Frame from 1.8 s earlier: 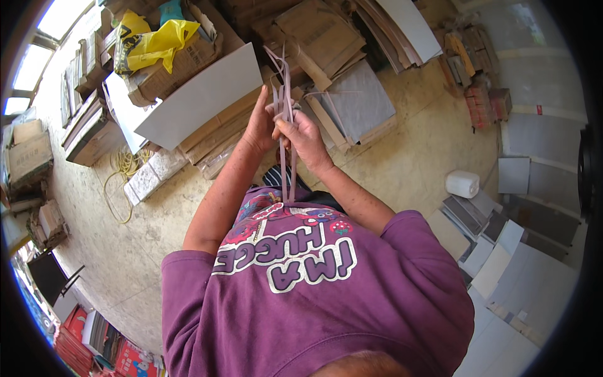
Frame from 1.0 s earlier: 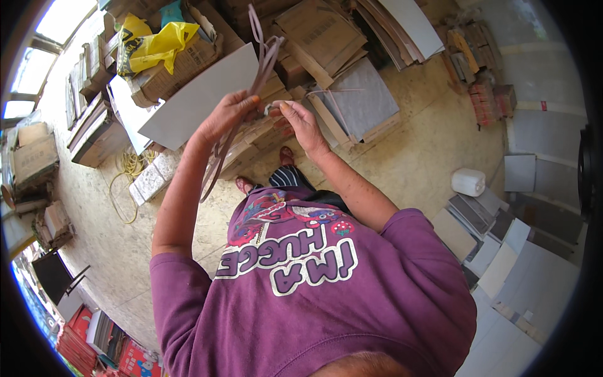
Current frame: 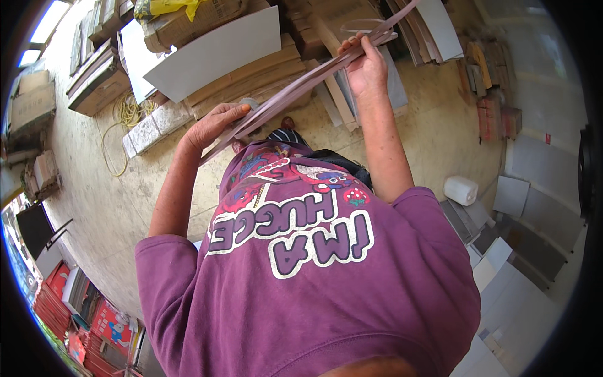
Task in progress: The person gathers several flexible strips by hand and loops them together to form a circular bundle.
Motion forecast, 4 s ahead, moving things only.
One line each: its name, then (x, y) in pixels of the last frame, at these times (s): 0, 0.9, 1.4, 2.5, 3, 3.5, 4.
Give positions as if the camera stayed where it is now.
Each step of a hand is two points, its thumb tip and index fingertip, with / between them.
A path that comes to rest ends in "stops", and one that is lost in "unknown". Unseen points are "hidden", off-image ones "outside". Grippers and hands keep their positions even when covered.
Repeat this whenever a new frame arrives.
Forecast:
bundle of pink plastic straps: (301, 87) (311, 84) (347, 89) (303, 57) (268, 65) (247, 85) (220, 73)
gray work glove: (247, 106) (224, 137) (218, 117) (268, 80) (242, 90) stops
left hand: (246, 107)/(255, 122) (216, 136)/(220, 137) (198, 118)/(198, 109) (255, 55)/(256, 51) (247, 38)/(261, 28) (194, 46)/(208, 53) (167, 52)/(184, 61)
right hand: (367, 37)/(359, 36) (382, 42)/(374, 40) (400, 42)/(392, 43) (294, 57)/(289, 59) (277, 82)/(280, 85) (277, 99)/(285, 99) (253, 105)/(253, 104)

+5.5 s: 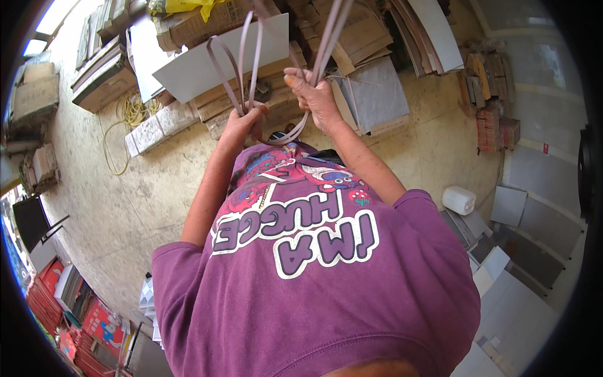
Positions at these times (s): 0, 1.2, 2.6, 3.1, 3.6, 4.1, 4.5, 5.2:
bundle of pink plastic straps: (283, 140) (278, 88) (257, 95) (250, 93) (232, 101) (215, 97) (215, 91) (250, 139)
left hand: (260, 107)/(264, 111) (260, 99)/(268, 105) (254, 84)/(252, 87) (243, 85)/(244, 88) (213, 91)/(215, 93) (218, 93)/(221, 93) (220, 90)/(222, 85) (189, 87)/(193, 87)
right hand: (290, 79)/(289, 78) (274, 96)/(271, 99) (269, 115)/(275, 106) (270, 94)/(264, 94) (268, 98)/(265, 103) (232, 113)/(233, 100) (237, 105)/(236, 97) (265, 72)/(260, 61)

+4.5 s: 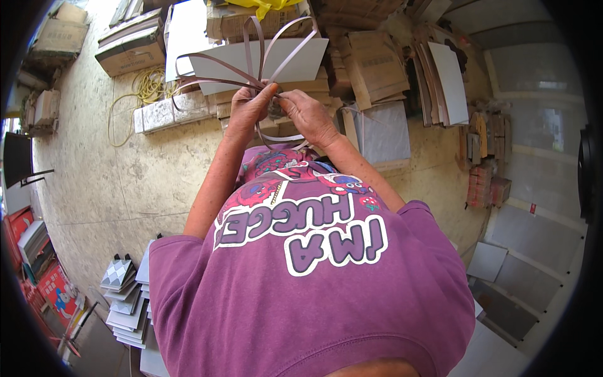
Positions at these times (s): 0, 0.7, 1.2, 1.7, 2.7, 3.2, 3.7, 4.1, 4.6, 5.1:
bundle of pink plastic straps: (265, 85) (285, 138) (288, 143) (289, 144) (289, 145) (285, 82) (287, 81) (288, 87) stops
left hand: (271, 86)/(272, 82) (242, 73)/(243, 74) (231, 76)/(239, 79) (214, 80)/(234, 81) (242, 77)/(259, 82) (273, 80)/(285, 85) (279, 79)/(292, 94) (277, 77)/(289, 101) (273, 79)/(288, 101) (278, 81)/(294, 94)
right hand: (283, 103)/(282, 97) (318, 82)/(315, 71) (317, 91)/(315, 84) (319, 94)/(316, 87) unknown

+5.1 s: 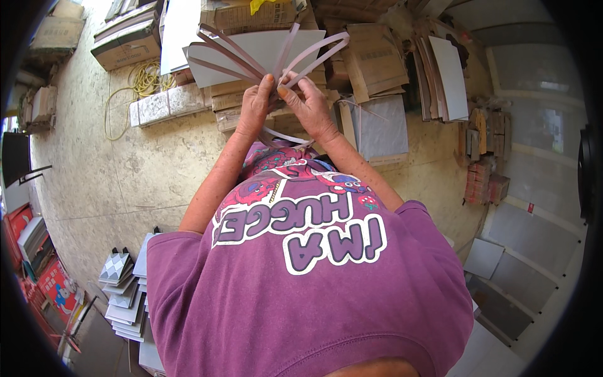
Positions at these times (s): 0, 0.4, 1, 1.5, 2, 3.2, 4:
bundle of pink plastic straps: (275, 83) (277, 80) (290, 67) (293, 84) (287, 90) (297, 88) (298, 102)
left hand: (268, 74)/(285, 87) (274, 78)/(282, 99) (285, 60)/(293, 84) (286, 72)/(289, 91) (278, 80)/(285, 89) (304, 100)/(306, 100) (297, 89)/(297, 101)
right hand: (280, 91)/(286, 74) (282, 83)/(280, 77) (298, 55)/(290, 59) (320, 55)/(312, 56) (346, 50)/(336, 51) (284, 80)/(289, 65) (316, 55)/(305, 63)

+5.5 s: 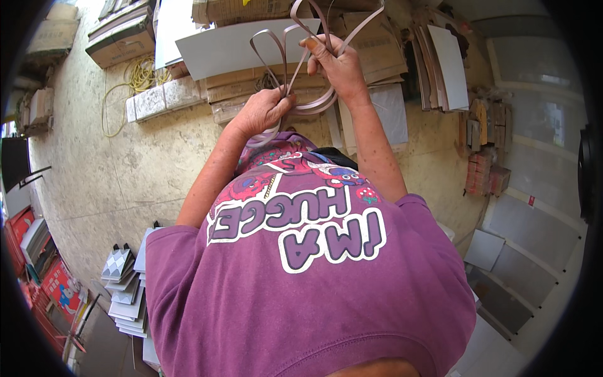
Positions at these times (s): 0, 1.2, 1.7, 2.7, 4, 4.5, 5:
bundle of pink plastic straps: (301, 102) (299, 95) (292, 94) (285, 93) (285, 89) (293, 81) (295, 77)
left hand: (291, 96)/(284, 103) (289, 86)/(289, 99) (283, 81)/(281, 97) (270, 78)/(271, 97) (271, 82)/(270, 99) (291, 94)/(284, 105) (287, 92)/(284, 103)
right hand: (310, 43)/(305, 50) (304, 45)/(306, 50) (302, 45)/(310, 39) (306, 51)/(303, 56) (303, 64)/(307, 63) (306, 52)/(308, 51) (329, 36)/(305, 51)

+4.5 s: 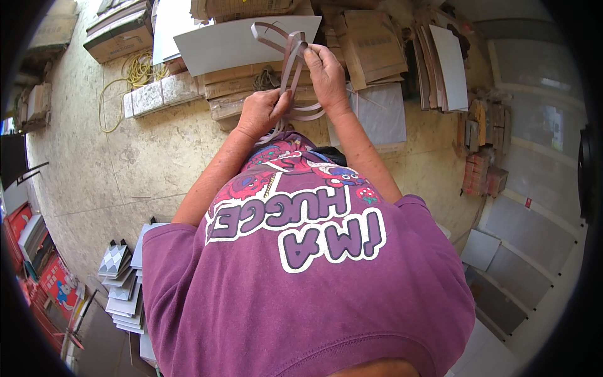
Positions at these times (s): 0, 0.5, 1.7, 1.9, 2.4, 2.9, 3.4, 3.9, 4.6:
bundle of pink plastic straps: (292, 80) (295, 76) (312, 75) (316, 75) (321, 76) (329, 74) (335, 74) (340, 74) (334, 87)
left hand: (290, 94)/(282, 104) (286, 91)/(283, 103) (293, 95)/(289, 110) (293, 94)/(293, 107) (289, 88)/(292, 93) (285, 90)/(287, 96) (279, 91)/(283, 100) (284, 89)/(291, 97) (298, 97)/(303, 101)
right hand: (306, 51)/(308, 50) (330, 35)/(306, 49) (329, 29)/(323, 27) (336, 27)/(333, 27) (363, 27)/(357, 26) (405, 28)/(399, 27) (447, 42)/(443, 42) (440, 42)/(434, 42) (403, 31)/(396, 32)

